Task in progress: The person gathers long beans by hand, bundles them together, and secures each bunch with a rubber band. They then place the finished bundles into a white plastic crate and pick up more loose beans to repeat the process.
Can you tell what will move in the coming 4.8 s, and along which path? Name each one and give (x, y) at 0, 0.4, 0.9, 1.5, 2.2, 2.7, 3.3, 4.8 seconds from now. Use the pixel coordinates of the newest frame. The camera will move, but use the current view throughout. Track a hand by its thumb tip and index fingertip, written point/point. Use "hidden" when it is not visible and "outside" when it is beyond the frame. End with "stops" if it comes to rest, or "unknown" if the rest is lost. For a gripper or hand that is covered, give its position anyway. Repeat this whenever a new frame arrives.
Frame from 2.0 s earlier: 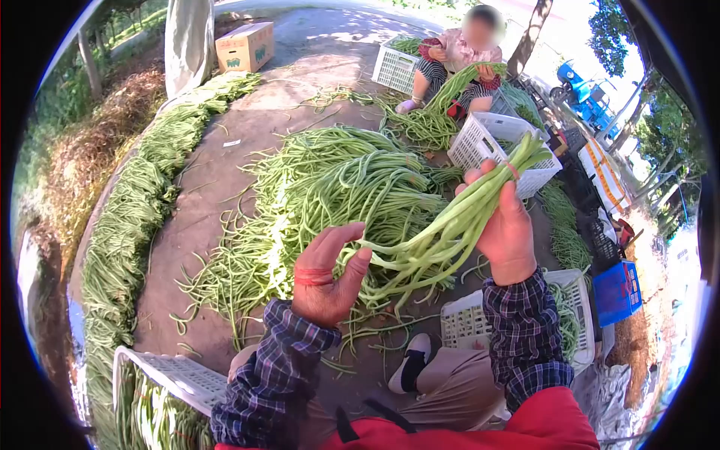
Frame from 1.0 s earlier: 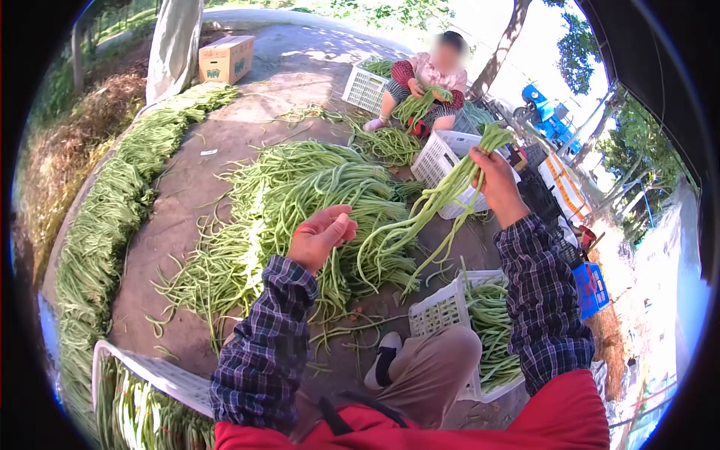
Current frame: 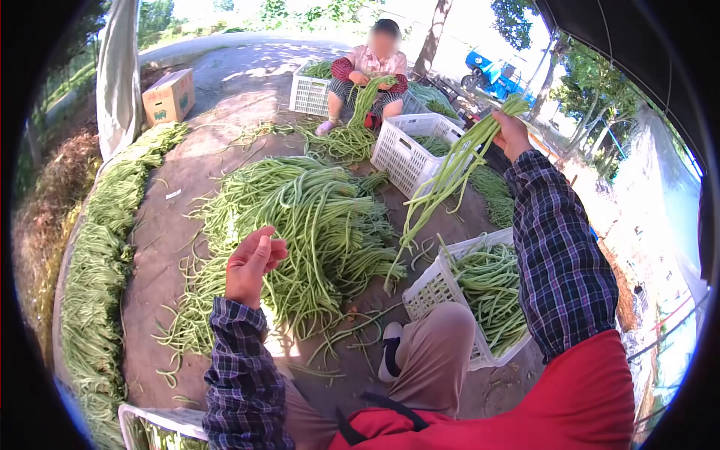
bundle of long green beans: (464, 154) (450, 172) (453, 168) (442, 176) (383, 200) (379, 205) (382, 202) (459, 196)
red rubber band: hidden hidden hidden (470, 130) (393, 173) (390, 176) (387, 180) hidden
left hand: (262, 238)/(272, 231) (257, 244)/(264, 237) (257, 245)/(265, 235) (277, 234)/(280, 225) (376, 219)/(364, 205) (357, 214)/(353, 207) (374, 222)/(376, 216) (194, 241)/(197, 239)
right hand: (495, 109)/(493, 112) (485, 113)/(483, 116) (481, 120)/(480, 123) (467, 128)/(462, 129) (387, 177)/(384, 178) (385, 183)/(381, 186) (399, 170)/(379, 180) (488, 146)/(474, 148)

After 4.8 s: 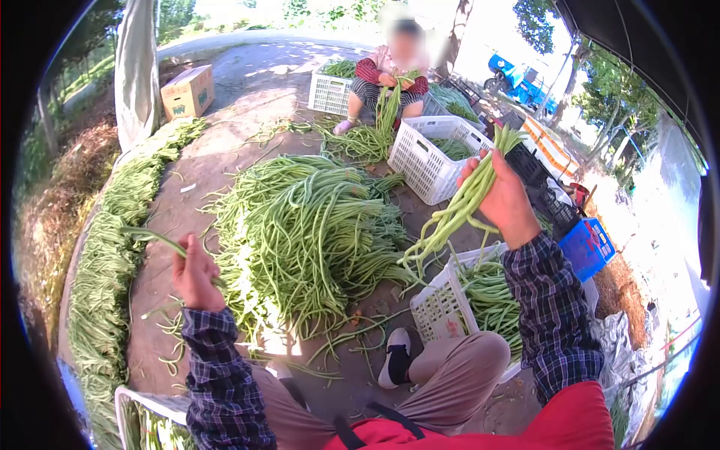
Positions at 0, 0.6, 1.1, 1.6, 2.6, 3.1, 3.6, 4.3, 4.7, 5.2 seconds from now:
bundle of long green beans: (464, 205) (366, 272) (345, 258) (355, 256) (604, 181) (484, 281) (477, 279) hidden hidden hidden
pair of long green beans: (174, 246) (297, 241) (336, 257) (350, 273) (243, 248) (241, 262) (263, 262) (305, 267) (308, 267) (288, 267)
red rubber band: hidden (363, 230) (343, 229) (348, 233) (251, 218) (248, 226) (301, 254) (344, 266) (345, 266) (328, 261)
left hand: (190, 239)/(194, 237) (331, 245)/(332, 233) (344, 245)/(341, 227) (339, 238)/(338, 230) (250, 220)/(248, 223) (246, 226)/(245, 233) (297, 254)/(302, 258) (334, 265)/(337, 269) (336, 270)/(338, 272) (316, 260)/(318, 262)
right hand: (498, 151)/(484, 153) (380, 224)/(344, 223) (357, 222)/(329, 229) (356, 242)/(342, 238) (657, 152)/(650, 162) (499, 279)/(498, 272) (472, 262)/(467, 250) (359, 260)/(360, 264) (354, 252)/(348, 263) (343, 263)/(345, 264)

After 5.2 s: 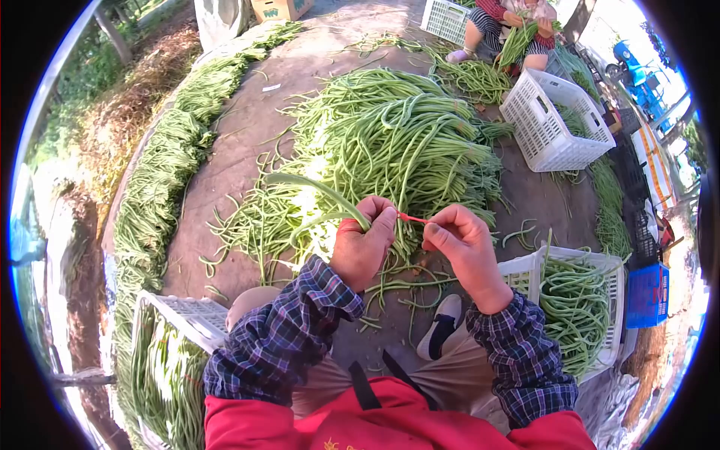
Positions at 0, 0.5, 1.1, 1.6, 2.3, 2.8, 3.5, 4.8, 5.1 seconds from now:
pair of long green beans: (354, 211) (351, 209) (359, 205) (355, 206) (364, 216) (386, 221) (374, 227) (239, 237) (267, 227)
red rubber band: (411, 218) (424, 222) (418, 212) (437, 223) (426, 216) (424, 232) (434, 243) (223, 197) (233, 199)
handful of loose curly beans: (405, 287) (405, 287) (405, 287) (405, 287) (405, 287) (405, 287) (405, 287) (372, 298) (367, 292)
left hand: (394, 211)/(397, 214) (385, 200)/(391, 207) (405, 205)/(407, 209) (397, 206)/(403, 200) (408, 217)/(415, 226) (422, 238)/(426, 246) (408, 232)/(425, 245) (192, 196)/(204, 167) (213, 184)/(217, 161)
right hand: (429, 228)/(431, 229) (448, 215)/(445, 220) (437, 209)/(436, 214) (465, 197)/(462, 204) (458, 211)/(449, 204) (462, 217)/(440, 191) (437, 252)/(429, 217) (365, 323)/(367, 317) (350, 310)/(346, 296)

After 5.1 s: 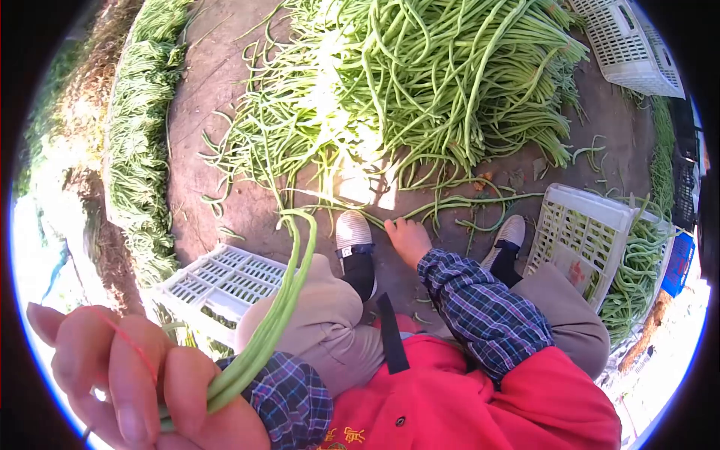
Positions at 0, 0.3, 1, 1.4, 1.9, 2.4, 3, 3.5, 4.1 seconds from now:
pair of long green beans: (248, 360) (282, 353) (289, 361) (294, 357) (322, 387) (351, 366) (342, 389) (319, 436) (316, 346)
red rubber band: (133, 346) (141, 331) (157, 337) (146, 336) (174, 365) (203, 349) (212, 350) (205, 442) (159, 339)
handful of loose curly beans: (416, 211) (425, 211) (432, 208) (429, 198) (428, 198) (454, 197) (442, 200) (445, 259) hidden
left hand: (83, 405)/(42, 295) (90, 401)/(48, 293) (95, 398)/(63, 305) (86, 383)/(57, 280) (126, 446)/(64, 326) (132, 426)/(82, 298) (121, 445)/(77, 332) unknown
right hand: (397, 241)/(392, 224) (404, 248)/(400, 238) (417, 218)/(425, 219) (406, 213)/(424, 209) (414, 221)/(421, 219) (472, 207)/(470, 187) (461, 203)/(460, 197) (454, 289)/(456, 276) unknown

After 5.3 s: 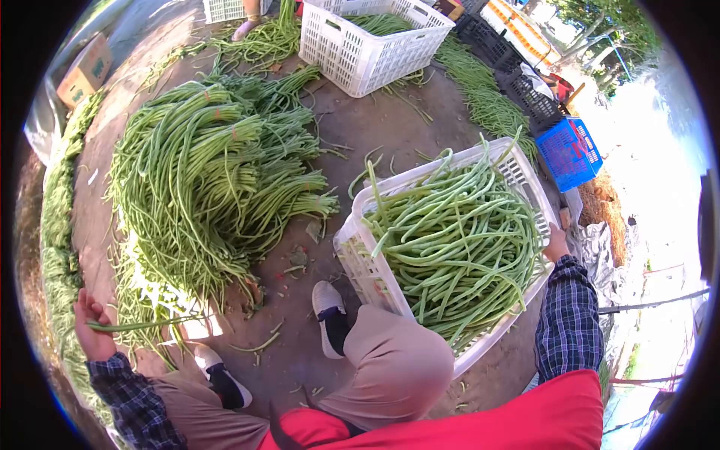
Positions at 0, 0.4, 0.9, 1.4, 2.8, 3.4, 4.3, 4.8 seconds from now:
pair of long green beans: (124, 326) (99, 337) (93, 372) (107, 358) (129, 333) (115, 357) (113, 378) (141, 311)
red rubber band: hidden (70, 317) (66, 358) hidden hidden hidden (126, 369) hidden
red rubber band: hidden hidden (241, 287) hidden (196, 324) (185, 322) (151, 378) hidden
left hand: (75, 301)/(82, 289) (59, 315)/(64, 296) (51, 359)/(45, 329) (60, 348)/(57, 326) (151, 359)/(155, 358) (118, 352)/(131, 350) (123, 384)/(135, 341) (105, 326)/(123, 303)
right hand: (541, 248)/(552, 222) (532, 156)/(532, 145) (252, 256)/(253, 252) (275, 277)/(274, 273) (134, 358)/(134, 344) (129, 363)/(121, 351) (291, 280)/(292, 277) (296, 251)/(295, 242)

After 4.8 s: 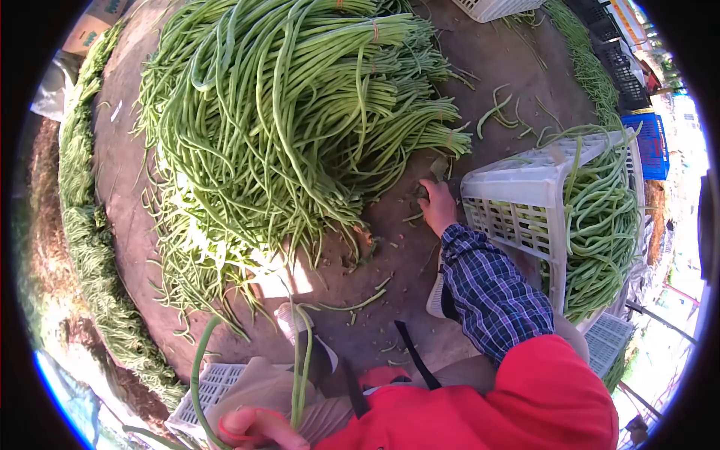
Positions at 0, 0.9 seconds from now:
pair of long green beans: (297, 399) (320, 362)
left hand: outside/(245, 395) (251, 438)/(258, 363)
right hand: (424, 197)/(425, 186) (423, 195)/(432, 199)

